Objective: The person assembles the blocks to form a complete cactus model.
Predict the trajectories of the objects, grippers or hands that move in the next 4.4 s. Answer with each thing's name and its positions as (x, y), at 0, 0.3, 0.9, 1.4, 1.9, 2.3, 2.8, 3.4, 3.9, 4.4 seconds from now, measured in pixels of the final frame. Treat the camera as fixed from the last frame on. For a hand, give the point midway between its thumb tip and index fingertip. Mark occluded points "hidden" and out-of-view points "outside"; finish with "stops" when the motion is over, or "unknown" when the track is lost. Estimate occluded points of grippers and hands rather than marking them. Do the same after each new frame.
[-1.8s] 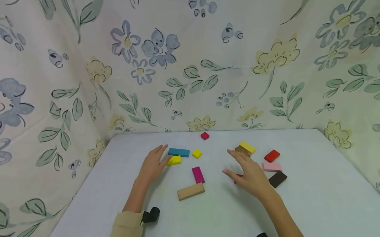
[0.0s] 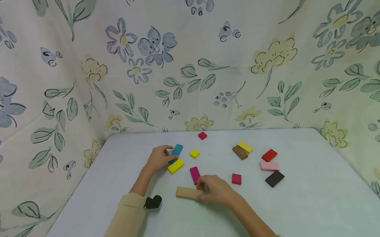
long blue block: (176, 153) (177, 154) (178, 154) (177, 154) (178, 154) (174, 151) (176, 150) (184, 152) (193, 153) (201, 157)
long light wooden block: (189, 194) (189, 196) (188, 197) (189, 198) (191, 200) (197, 201) (204, 200) (210, 197) (212, 198) (214, 199)
left hand: (174, 153) (176, 154) (175, 153) (175, 154) (176, 155) (173, 152) (175, 151) (182, 153) (192, 153) (200, 157)
right hand: (196, 197) (193, 199) (188, 197) (188, 198) (191, 200) (197, 201) (205, 200) (211, 197) (212, 199) (214, 199)

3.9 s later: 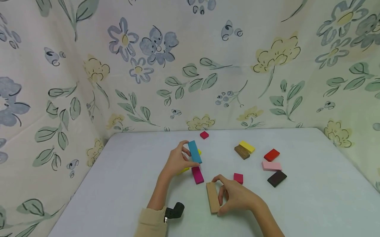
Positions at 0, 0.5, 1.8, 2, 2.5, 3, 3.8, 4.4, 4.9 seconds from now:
long blue block: (195, 152) (202, 156) (211, 169) (211, 169) (212, 170) (212, 171) (213, 174) stops
long light wooden block: (213, 197) (215, 199) (216, 198) (216, 198) (216, 198) (215, 198) (216, 202) stops
left hand: (194, 152) (201, 157) (211, 169) (210, 167) (211, 168) (212, 169) (212, 173) stops

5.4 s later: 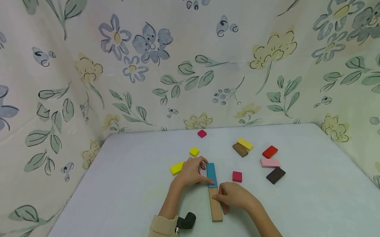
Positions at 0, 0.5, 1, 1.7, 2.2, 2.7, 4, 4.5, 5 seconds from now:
left hand: (211, 174) (211, 174) (211, 174) (210, 168) (208, 163) (213, 178) (216, 186) stops
right hand: (215, 201) (216, 201) (216, 201) (218, 202) (226, 184) (234, 170) (238, 178) (235, 181) (234, 179)

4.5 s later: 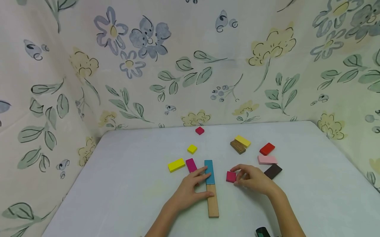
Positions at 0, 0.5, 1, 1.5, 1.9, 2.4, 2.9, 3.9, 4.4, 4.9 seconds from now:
crimson square block: (231, 176) (229, 174) (225, 168) (222, 163) (218, 160) (215, 157) (211, 157) stops
right hand: (232, 178) (232, 176) (228, 171) (224, 165) (221, 162) (218, 158) (214, 158) (211, 157) stops

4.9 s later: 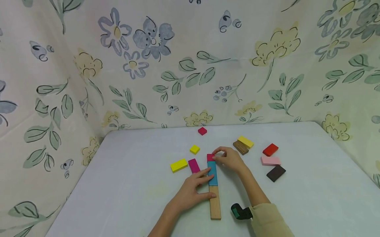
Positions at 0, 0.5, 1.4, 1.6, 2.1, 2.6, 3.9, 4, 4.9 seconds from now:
medium brown wood-grain block: (240, 147) (240, 147) (240, 147) (240, 147) (240, 147) (240, 146) (239, 150) (239, 151) (231, 153)
right hand: (213, 157) (213, 157) (212, 156) (212, 156) (232, 147) (243, 148) (241, 151) (241, 151) (233, 155)

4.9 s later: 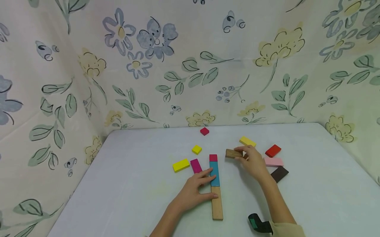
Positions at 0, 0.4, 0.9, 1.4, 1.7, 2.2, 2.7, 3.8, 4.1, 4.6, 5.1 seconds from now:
medium brown wood-grain block: (234, 154) (232, 157) (228, 160) (227, 163) stops
right hand: (235, 155) (232, 159) (230, 162) (228, 165) (227, 166) (227, 167) (238, 162) (280, 162) (285, 166) (280, 172) (279, 173)

